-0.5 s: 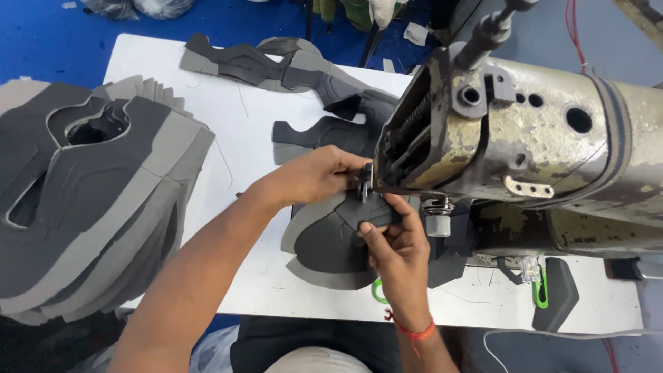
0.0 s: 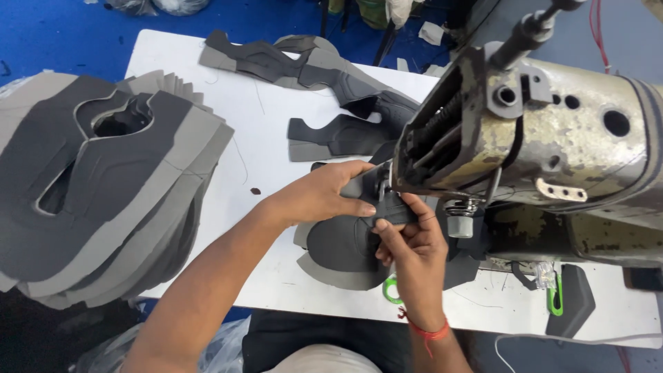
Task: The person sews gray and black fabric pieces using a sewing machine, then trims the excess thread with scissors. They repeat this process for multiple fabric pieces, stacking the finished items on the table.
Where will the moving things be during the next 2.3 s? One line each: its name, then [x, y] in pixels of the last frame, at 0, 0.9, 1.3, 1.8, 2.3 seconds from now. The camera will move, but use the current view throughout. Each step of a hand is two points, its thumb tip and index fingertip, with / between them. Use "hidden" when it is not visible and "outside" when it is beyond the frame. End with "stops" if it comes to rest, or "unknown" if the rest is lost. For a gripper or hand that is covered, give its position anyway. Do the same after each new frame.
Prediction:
gray and black fabric shoe upper: [350, 238] [349, 240] [353, 232] [361, 233] [365, 231]
left hand: [372, 215]/[382, 179] [368, 208]/[379, 160] [371, 193]/[387, 148] [372, 194]/[379, 148] [362, 187]/[368, 169]
right hand: [387, 223]/[402, 196] [402, 210]/[408, 189] [374, 303]/[341, 316] [404, 252]/[387, 254] [414, 242]/[403, 245]

